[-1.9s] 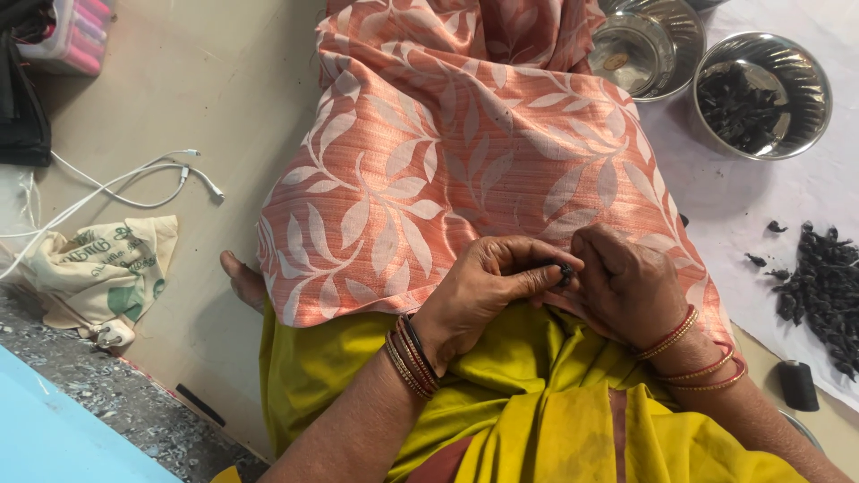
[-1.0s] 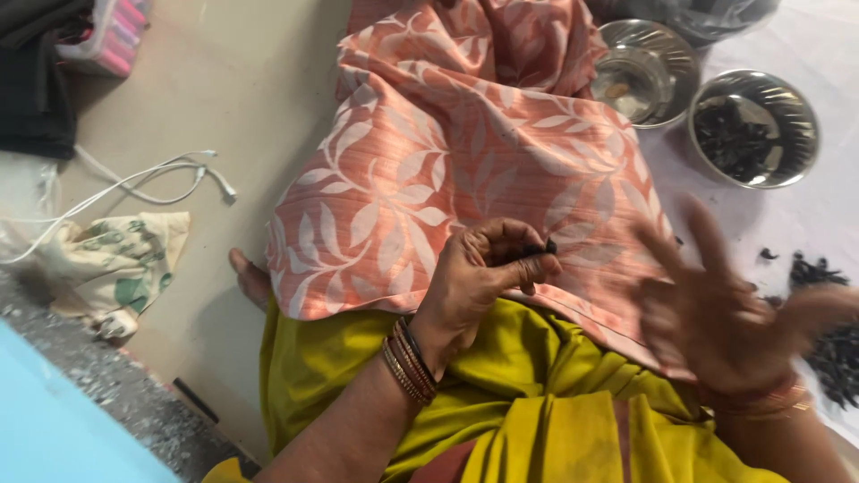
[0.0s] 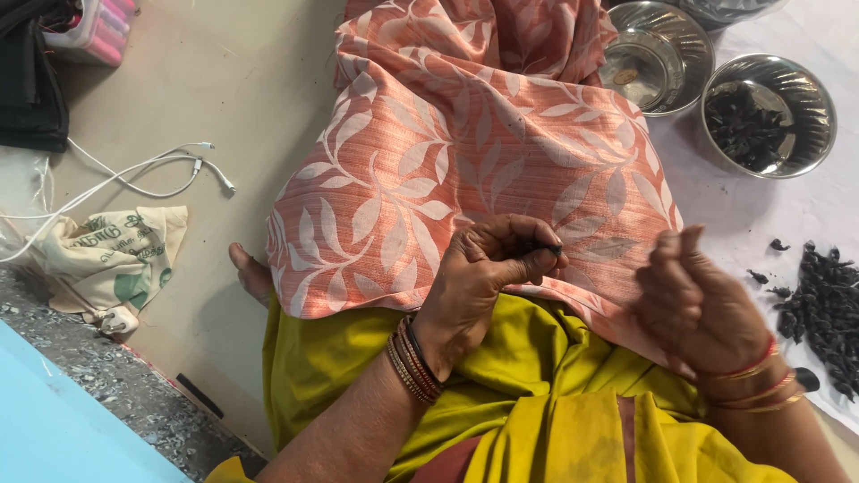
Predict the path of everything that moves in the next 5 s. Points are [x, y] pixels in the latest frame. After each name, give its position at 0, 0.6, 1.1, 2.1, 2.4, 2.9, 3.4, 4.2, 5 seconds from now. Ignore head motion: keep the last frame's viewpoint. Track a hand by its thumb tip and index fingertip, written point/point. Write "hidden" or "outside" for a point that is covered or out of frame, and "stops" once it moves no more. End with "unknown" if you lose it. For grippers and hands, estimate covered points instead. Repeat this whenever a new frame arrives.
bunch of black fabric buds: [544, 250] [513, 222] [552, 249] [534, 255] [539, 233] [542, 263] [543, 297] [505, 254] [548, 269]
small black fabric bud: [758, 278] [758, 278] [758, 278] [758, 278] [758, 278] hidden hidden [713, 268] [603, 270]
left hand: [548, 255]/[547, 238] [517, 230]/[518, 215] [552, 259]/[550, 241] [555, 263]/[553, 250] [539, 248]/[549, 233] [558, 274]/[559, 261] [568, 320]/[569, 303] [516, 252]/[528, 251] [585, 284]/[592, 268]
right hand: [699, 230]/[669, 259] [836, 258]/[826, 290] [621, 295]/[592, 238] [658, 321]/[566, 242] [662, 321]/[563, 249] [769, 239]/[763, 245] [777, 260]/[759, 273] [710, 276]/[715, 269] [600, 286]/[598, 272]

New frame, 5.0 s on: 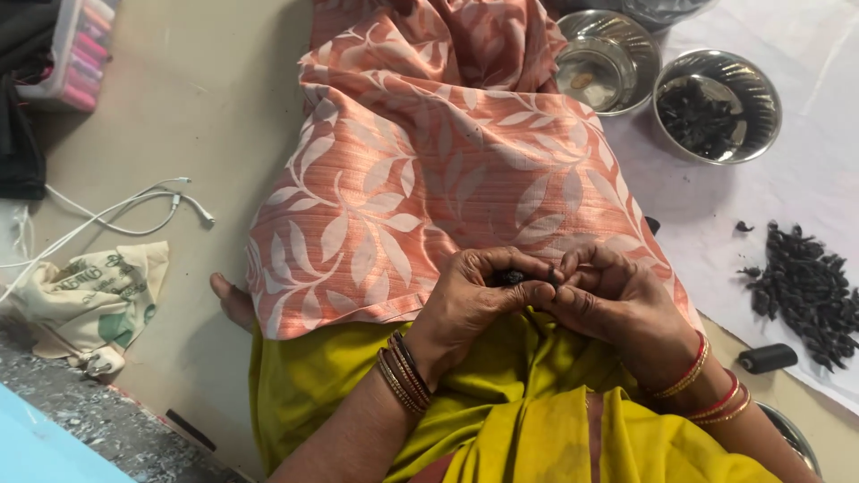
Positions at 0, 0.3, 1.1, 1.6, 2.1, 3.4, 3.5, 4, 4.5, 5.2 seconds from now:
bunch of black fabric buds: [510, 278] [500, 273] [507, 284] [503, 275] [493, 248] [499, 263] [499, 263] [503, 268] [516, 275] [514, 259]
small black fabric bud: [556, 276] [537, 269] [552, 290] [543, 292] [525, 261] [537, 272] [537, 268] [542, 280] [548, 293] [540, 264]
left hand: [546, 290]/[553, 273] [536, 282]/[536, 267] [544, 296]/[548, 283] [539, 279]/[543, 276] [515, 253]/[517, 246] [535, 271]/[535, 264] [533, 266]/[533, 260] [544, 284]/[547, 274] [544, 286]/[549, 279] [539, 263]/[534, 256]
right hand: [563, 291]/[561, 276] [555, 300]/[547, 279] [569, 308]/[556, 313] [580, 262]/[547, 256] [574, 274]/[562, 271] [579, 264]/[584, 266] [576, 265]/[582, 266] [578, 261]/[580, 262] [560, 274]/[555, 280] [549, 281]/[554, 277]

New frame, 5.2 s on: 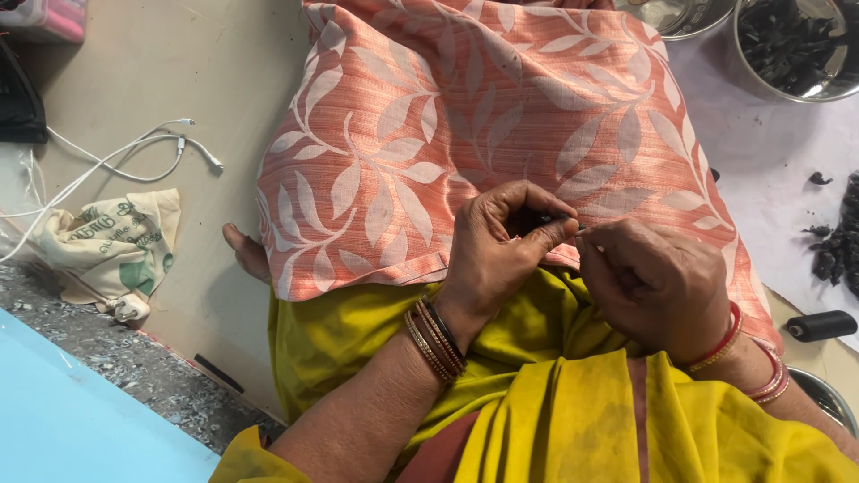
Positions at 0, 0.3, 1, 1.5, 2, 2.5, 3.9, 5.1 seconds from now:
bunch of black fabric buds: [545, 220] [550, 216] [551, 250] [544, 234] [550, 216] [545, 231] [535, 238] [531, 213]
small black fabric bud: [580, 231] [583, 230] [590, 257] [578, 233] [584, 213] hidden hidden hidden
left hand: [573, 225]/[569, 218] [567, 225]/[570, 213] [584, 264]/[598, 263] [571, 243]/[566, 226] [564, 219]/[569, 211] [572, 236]/[574, 227] [570, 250]/[577, 239] [545, 224]/[546, 200]
right hand: [585, 247]/[592, 243] [586, 255]/[579, 256] [608, 228]/[602, 231] [665, 237]/[616, 241] [786, 240]/[651, 129] [620, 299]/[577, 196] [825, 202]/[809, 209] [856, 232]/[755, 172]

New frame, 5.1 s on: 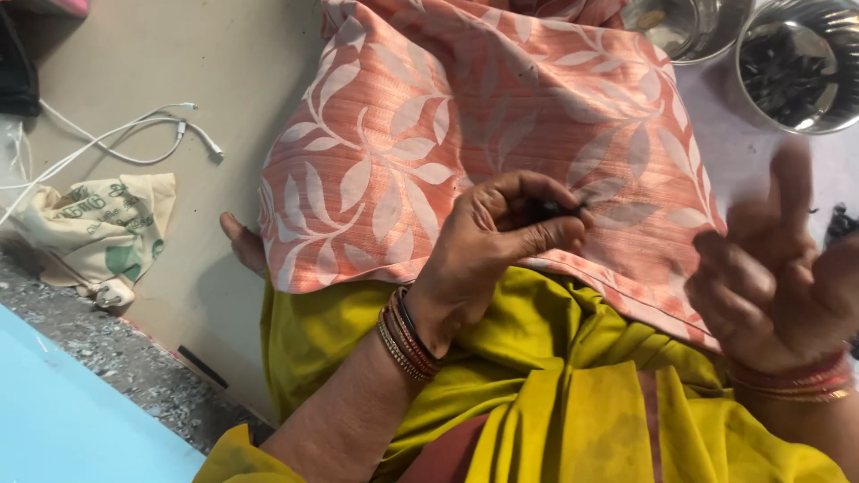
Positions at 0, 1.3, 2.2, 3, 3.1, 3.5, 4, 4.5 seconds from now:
bunch of black fabric buds: [548, 209] [532, 224] [536, 242] [535, 234] [544, 237] [566, 248] [546, 234] [534, 222]
small black fabric bud: [850, 236] [850, 236] [850, 236] outside outside [706, 261] [651, 232] [610, 210]
left hand: [562, 221]/[563, 198] [566, 235]/[575, 221] [569, 263]/[574, 253] [574, 258]/[583, 251] [584, 255]/[591, 246] [613, 267]/[624, 249] [592, 249]/[594, 238] [584, 230]/[583, 220]
right hand: outside/[765, 182] [727, 178]/[698, 194] [778, 247]/[768, 241] [779, 214]/[799, 214] [754, 218]/[760, 209] [629, 265]/[629, 252] [602, 263]/[585, 252] [598, 251]/[592, 236]

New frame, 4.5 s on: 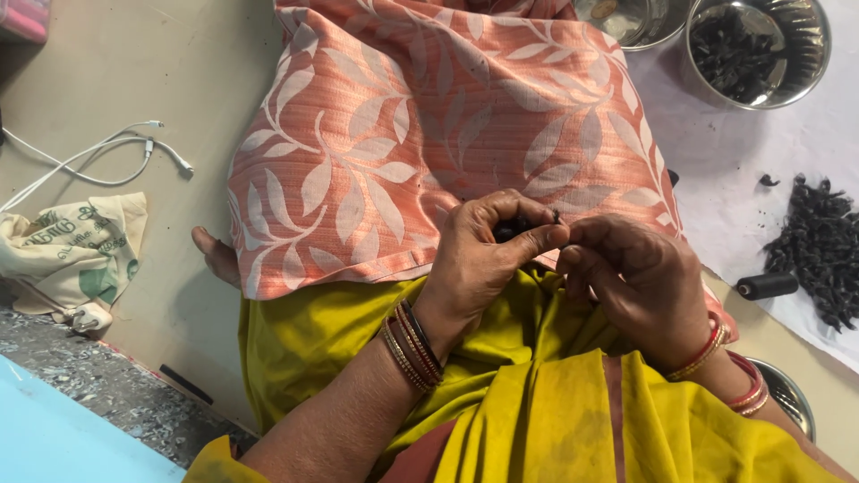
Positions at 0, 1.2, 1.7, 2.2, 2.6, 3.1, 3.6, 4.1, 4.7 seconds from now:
bunch of black fabric buds: [510, 229] [515, 211] [531, 224] [530, 225] [490, 223] [515, 243] [522, 237] [518, 218] [519, 206]
small black fabric bud: [556, 219] [559, 224] [573, 249] [574, 242] [569, 237] [562, 232] [555, 226] [550, 206] hidden
left hand: [558, 234]/[557, 224] [544, 213]/[547, 204] [557, 229]/[560, 217] [558, 227]/[558, 218] [522, 218]/[524, 215] [551, 249]/[564, 250] [554, 241]/[548, 223] [544, 221]/[541, 207] [530, 212]/[546, 203]
right hand: [574, 254]/[568, 239] [597, 225]/[585, 226] [579, 234]/[573, 241] [572, 240]/[557, 241] [536, 257]/[526, 252] [564, 232]/[566, 237] [573, 282]/[565, 254] outside/[730, 291] [627, 296]/[547, 224]

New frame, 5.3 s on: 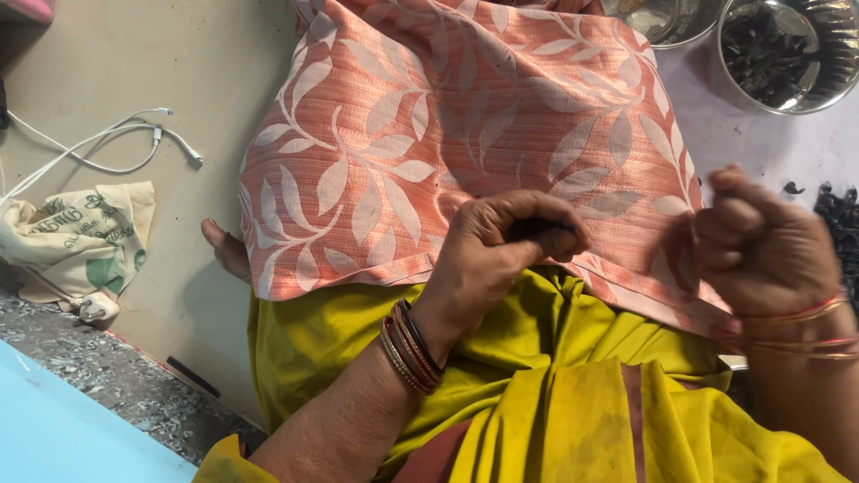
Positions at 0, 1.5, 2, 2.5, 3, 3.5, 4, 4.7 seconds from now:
bunch of black fabric buds: [537, 229] [551, 234] [541, 221] [538, 200] [542, 225] [542, 226] [544, 227] [525, 221]
left hand: [560, 241]/[576, 221] [586, 248]/[583, 229] [578, 226]/[580, 212] [553, 206]/[563, 192] [580, 235]/[586, 219] [578, 241]/[581, 229] [571, 245]/[581, 233] [555, 232]/[564, 225]
right hand: [746, 179]/[731, 182] [672, 256]/[627, 266] [645, 323]/[585, 182] [610, 302]/[574, 213] [791, 169]/[772, 194] [824, 199]/[805, 231] [775, 216]/[760, 225] [754, 185]/[752, 164]

